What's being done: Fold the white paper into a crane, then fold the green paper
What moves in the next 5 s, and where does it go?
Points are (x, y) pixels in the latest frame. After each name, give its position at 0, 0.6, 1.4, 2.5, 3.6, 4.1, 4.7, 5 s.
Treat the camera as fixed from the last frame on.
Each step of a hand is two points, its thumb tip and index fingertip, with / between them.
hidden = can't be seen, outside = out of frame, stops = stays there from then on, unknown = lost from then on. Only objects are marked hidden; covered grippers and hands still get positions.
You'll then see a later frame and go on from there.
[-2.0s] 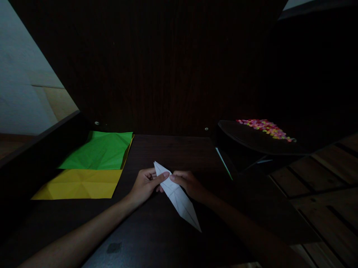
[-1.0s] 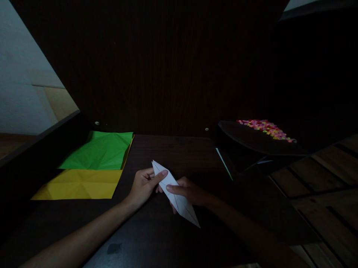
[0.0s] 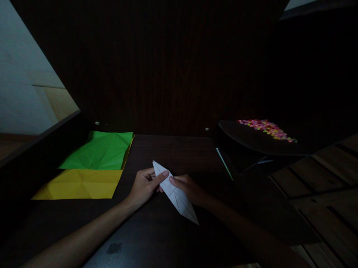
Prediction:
white folded origami paper: (175, 192) (178, 187) (170, 175) (172, 164) (173, 178) (173, 179) (172, 175) (171, 175)
left hand: (170, 174)/(166, 183) (175, 183)/(165, 162) (170, 177)/(170, 165) (168, 181)/(173, 169) (170, 178)/(169, 183) (171, 180)/(172, 165) (169, 175)/(166, 168) (168, 174)/(166, 168)
right hand: (169, 177)/(161, 193) (173, 170)/(175, 188) (173, 175)/(172, 170) (178, 178)/(171, 176) (174, 174)/(172, 173) (175, 173)/(171, 174) (175, 171)/(174, 169) (174, 173)/(172, 169)

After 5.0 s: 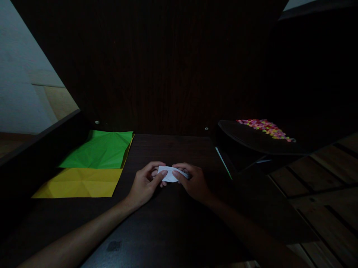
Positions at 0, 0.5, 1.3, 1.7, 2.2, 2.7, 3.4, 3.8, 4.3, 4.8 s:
white folded origami paper: (171, 174) (172, 177) (171, 178) (171, 177) (171, 177) (172, 183) (172, 170) (171, 168) (171, 169) (170, 171)
left hand: (167, 173)/(166, 167) (170, 177)/(172, 170) (169, 177)/(171, 171) (169, 176)/(170, 171) (169, 176)/(170, 172) (170, 181)/(173, 180) (172, 176)/(174, 176) (170, 174)/(173, 174) (170, 174)/(174, 177) (171, 174)/(174, 180)
right hand: (174, 172)/(171, 168) (174, 171)/(172, 171) (173, 172)/(170, 172) (174, 172)/(172, 173) (175, 171)/(172, 173) (174, 175)/(170, 177) (168, 179)/(174, 169) (171, 174)/(175, 177) (174, 171)/(177, 179) (174, 173)/(176, 181)

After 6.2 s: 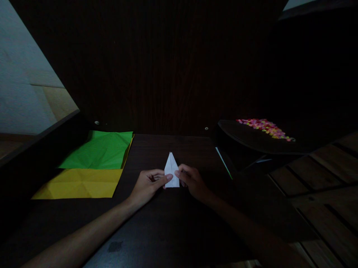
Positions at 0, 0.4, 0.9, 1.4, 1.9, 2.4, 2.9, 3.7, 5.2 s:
white folded origami paper: (172, 171) (172, 173) (172, 172) (170, 168) (171, 170) (170, 171) (171, 173) (173, 179) (178, 190)
left hand: (173, 177)/(172, 181) (171, 176)/(174, 182) (169, 172)/(170, 183) (171, 174)/(171, 182) (170, 173)/(173, 183) (171, 174)/(170, 182) (169, 174)/(170, 184) (169, 175)/(165, 185) (181, 198)/(175, 202)

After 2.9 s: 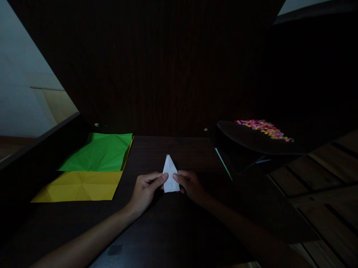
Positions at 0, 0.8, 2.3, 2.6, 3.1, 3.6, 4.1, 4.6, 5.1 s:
white folded origami paper: (171, 175) (173, 180) (178, 191) (176, 181) (171, 171) (171, 171) (175, 175) (171, 168) (170, 170)
left hand: (169, 176)/(170, 185) (169, 177)/(165, 187) (180, 200)/(175, 203) (179, 191)/(175, 195) (176, 180)/(173, 187) (174, 180)/(172, 189) (175, 182)/(172, 193) (172, 178)/(172, 185) (173, 180)/(171, 189)
right hand: (172, 175)/(177, 187) (175, 175)/(179, 183) (177, 170)/(183, 183) (178, 166)/(180, 176) (174, 172)/(177, 184) (174, 173)/(174, 185) (177, 168)/(176, 180) (171, 174)/(176, 185) (172, 173)/(177, 187)

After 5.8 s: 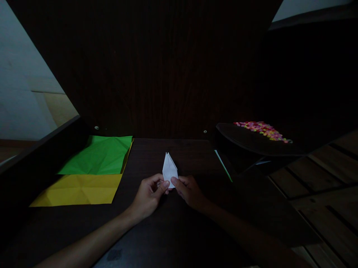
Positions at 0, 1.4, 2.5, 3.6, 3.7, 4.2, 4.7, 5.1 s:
white folded origami paper: (170, 171) (172, 178) (172, 178) (170, 171) (169, 171) (169, 168) (163, 162) (164, 163)
left hand: (173, 182)/(170, 190) (170, 178)/(171, 184) (168, 179)/(166, 183) (172, 181)/(170, 180) (172, 181)/(170, 180) (170, 177)/(169, 176) (162, 169)/(160, 160) (161, 171)/(160, 159)
right hand: (172, 178)/(180, 194) (174, 174)/(178, 186) (176, 173)/(179, 187) (171, 178)/(172, 177) (171, 178)/(172, 177) (170, 176)/(172, 166) (165, 169)/(168, 159) (166, 172)/(167, 156)

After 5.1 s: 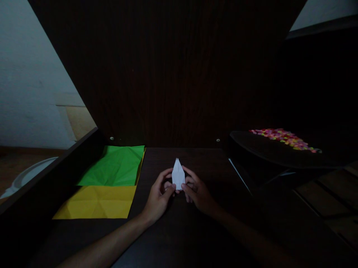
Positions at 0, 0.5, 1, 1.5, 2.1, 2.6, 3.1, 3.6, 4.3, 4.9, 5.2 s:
white folded origami paper: (178, 175) (182, 175) (181, 174) (183, 175) (186, 176) (188, 177) (186, 178) (181, 182) (181, 188) (180, 187) (181, 190)
left hand: (177, 184)/(174, 171) (180, 183)/(177, 175) (182, 186)/(180, 185) (180, 184)/(178, 179) (185, 189)/(185, 179) (186, 190)/(187, 180) (182, 186)/(188, 181) (180, 185)/(182, 176) (178, 188)/(184, 188) (181, 188)/(181, 178) (180, 189)/(179, 171)
right hand: (181, 185)/(180, 168) (185, 188)/(184, 172) (186, 187)/(185, 186) (188, 183)/(189, 174) (189, 183)/(191, 189) (188, 185)/(186, 187) (187, 186)/(186, 188) (185, 190)/(182, 189) (188, 192)/(182, 190) (185, 193)/(184, 179) (184, 194)/(179, 179)

